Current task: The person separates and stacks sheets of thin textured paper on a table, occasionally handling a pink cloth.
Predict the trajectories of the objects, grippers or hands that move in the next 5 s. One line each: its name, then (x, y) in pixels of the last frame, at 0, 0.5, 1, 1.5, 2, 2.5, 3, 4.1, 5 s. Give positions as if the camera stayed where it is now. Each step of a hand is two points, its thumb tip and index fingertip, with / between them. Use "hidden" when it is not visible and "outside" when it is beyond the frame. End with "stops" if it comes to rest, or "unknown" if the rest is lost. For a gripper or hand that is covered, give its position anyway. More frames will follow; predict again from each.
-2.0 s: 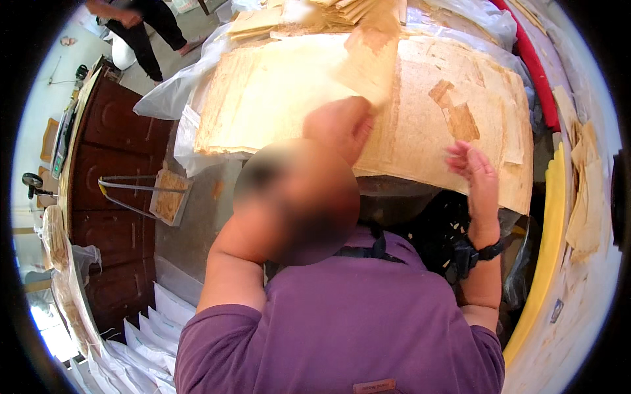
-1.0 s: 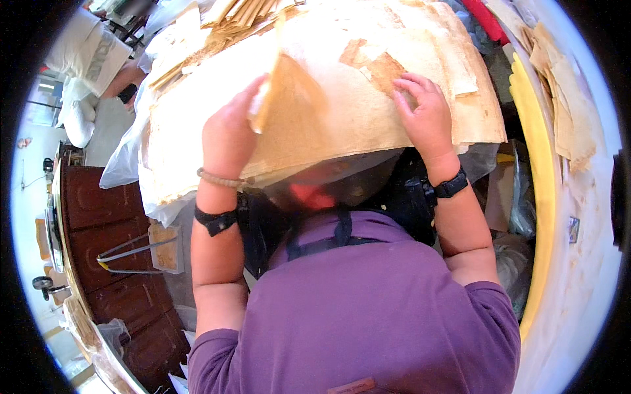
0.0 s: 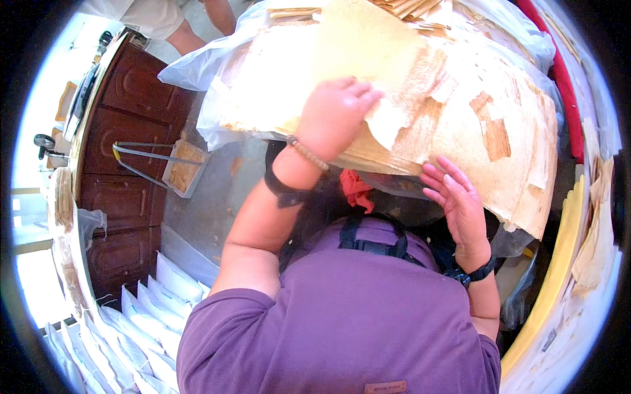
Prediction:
thin tan paper sheet with torn edge: (357, 59) (360, 77) (361, 81) (384, 78) (365, 70) (275, 91) (321, 79) (526, 59) (433, 101)
left hand: (363, 105)/(378, 95) (388, 147)/(394, 107) (401, 141)/(397, 107) (377, 105)/(385, 97) (379, 82)/(385, 73) (389, 128)/(390, 116) (358, 116)/(360, 101) (363, 106)/(367, 79) (344, 62)/(347, 36)
right hand: (447, 174)/(437, 158) (419, 142)/(421, 159) (415, 102)/(413, 113) (416, 137)/(415, 126) (400, 133)/(400, 110) (401, 118)/(393, 94) (404, 112)/(410, 98) (551, 66)/(561, 57) (451, 130)/(446, 109)

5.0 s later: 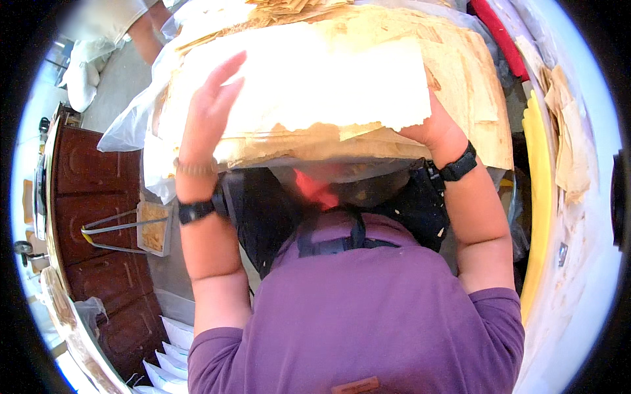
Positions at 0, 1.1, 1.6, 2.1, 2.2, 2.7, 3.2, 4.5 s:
thin tan paper sheet with torn edge: (330, 84) (330, 91) (352, 83) (383, 88) stops
folded yellowish paper sheet: hidden hidden (445, 74) (436, 98) (437, 100) (439, 89) (408, 61) (343, 36)
left hand: (244, 79)/(241, 53) (221, 75)/(211, 82) (231, 76)/(209, 55) (413, 139)/(420, 122) (411, 139)/(416, 118) (436, 126)/(433, 116) (397, 71)/(395, 77) (337, 40)/(334, 34)
right hand: (375, 100)/(361, 82) (410, 112)/(399, 90) (410, 108)/(389, 95) (473, 143)/(467, 135) (475, 139)/(466, 132) (464, 133)/(452, 126) (431, 125)/(433, 119) (384, 69)/(397, 49)

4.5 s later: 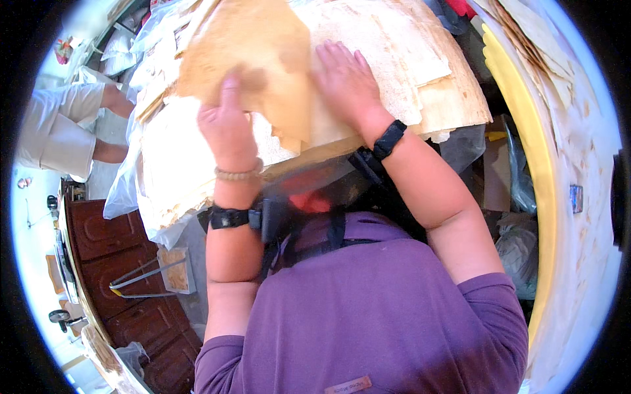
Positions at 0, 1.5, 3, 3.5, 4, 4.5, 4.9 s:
folded yellowish paper sheet: (251, 61) (217, 132) (206, 123) (194, 127) (132, 154) (166, 104) (280, 100)
left hand: (235, 73)/(237, 66) (246, 156)/(213, 125) (257, 138)/(248, 121) (199, 151)/(198, 136) (105, 198)/(111, 179) (160, 127)/(163, 103) (226, 176)/(209, 140)
right hand: (311, 70)/(321, 44) (318, 76)/(326, 56) (258, 123)/(264, 123) (237, 124)/(234, 89) (247, 134)/(242, 101) (256, 79)/(262, 68) (327, 41)/(330, 34)

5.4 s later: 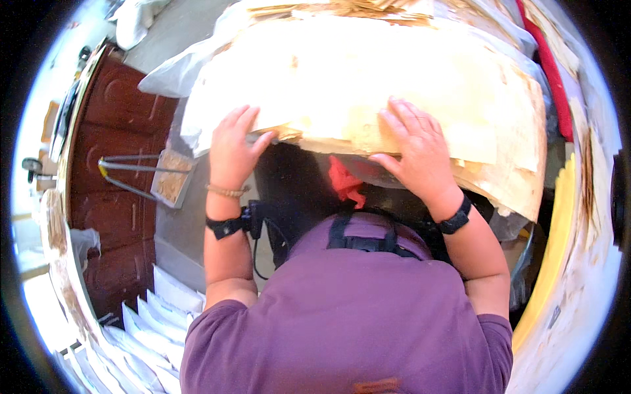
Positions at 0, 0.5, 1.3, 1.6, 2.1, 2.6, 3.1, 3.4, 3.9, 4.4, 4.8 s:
folded yellowish paper sheet: (389, 89) (394, 90) (403, 89) (403, 89) (408, 85) (459, 66) (390, 78) (405, 82) (424, 82) (447, 80) (414, 82)
large paper sheets with brown patches: (508, 138) (508, 138) (519, 129) (508, 134) (509, 135) (508, 136) (505, 138) (508, 139) stops
left hand: (267, 131)/(254, 107) (260, 134)/(255, 110) (247, 135)/(254, 107) (375, 134)/(382, 124) (452, 113)/(447, 116) (490, 49)/(491, 38) (390, 74)/(391, 49) (432, 107)/(448, 100) (443, 82)/(463, 82) (446, 80)/(454, 72) (443, 112)/(444, 97)
right hand: (380, 150)/(388, 106) (379, 143)/(378, 113) (558, 170)/(554, 158) (544, 177)/(539, 164) (540, 176)/(535, 161) stops

